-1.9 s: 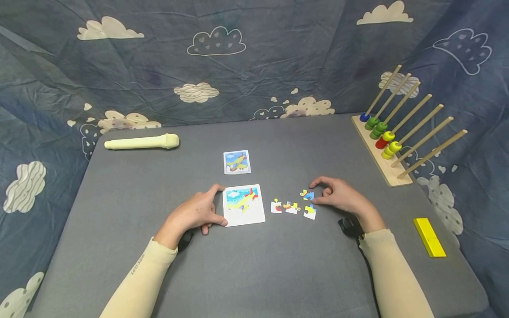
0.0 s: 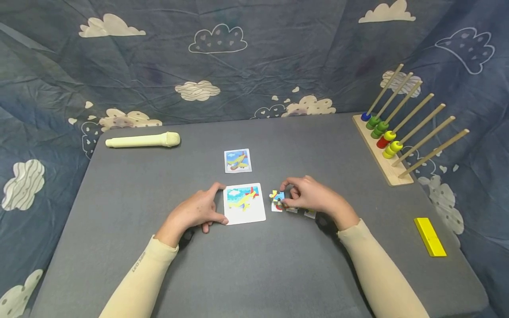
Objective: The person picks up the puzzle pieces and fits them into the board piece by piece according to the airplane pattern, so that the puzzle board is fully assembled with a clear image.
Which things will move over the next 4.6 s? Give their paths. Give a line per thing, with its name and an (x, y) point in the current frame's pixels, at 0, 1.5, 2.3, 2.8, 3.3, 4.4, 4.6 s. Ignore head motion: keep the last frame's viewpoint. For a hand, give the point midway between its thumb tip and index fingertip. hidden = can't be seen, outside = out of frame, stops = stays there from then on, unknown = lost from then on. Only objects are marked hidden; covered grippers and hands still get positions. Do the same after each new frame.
blue and yellow puzzle piece: (278, 196) (253, 201) stops
right hand: (289, 197) (261, 200) (261, 201) (270, 186) (287, 199) (286, 206) (287, 206)

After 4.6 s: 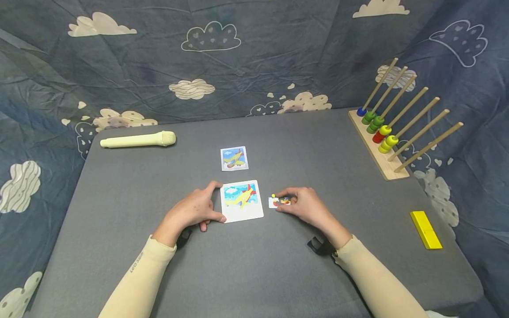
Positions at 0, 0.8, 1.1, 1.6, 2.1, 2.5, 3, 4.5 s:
white puzzle piece with red patch: (274, 202) (265, 197) (251, 199) (236, 208) (234, 211) stops
right hand: (283, 203) (275, 198) (261, 199) (245, 208) (243, 210) stops

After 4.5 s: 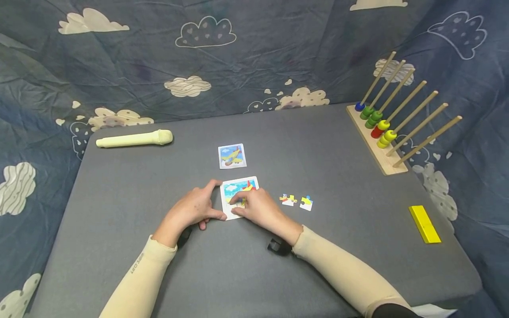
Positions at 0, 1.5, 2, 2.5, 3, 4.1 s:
white, yellow and orange puzzle piece: (288, 201) (288, 201) (288, 200) (288, 200) (274, 196) (247, 204)
right hand: (239, 206) (299, 200) (298, 199) (299, 199) (285, 197) (254, 206)

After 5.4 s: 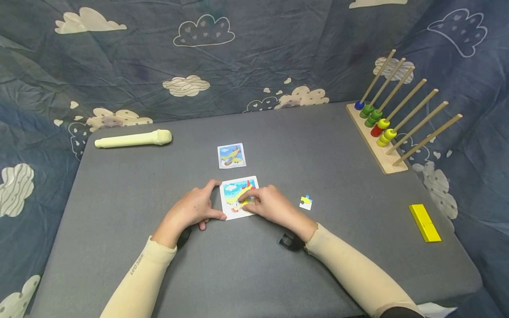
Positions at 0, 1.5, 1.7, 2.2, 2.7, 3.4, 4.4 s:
white, yellow and blue corner puzzle piece: (305, 202) (305, 202) (305, 202) (305, 202) (293, 200) (254, 204) (253, 204)
right hand: (249, 205) (315, 199) (317, 203) (317, 204) (303, 201) (267, 203) (261, 205)

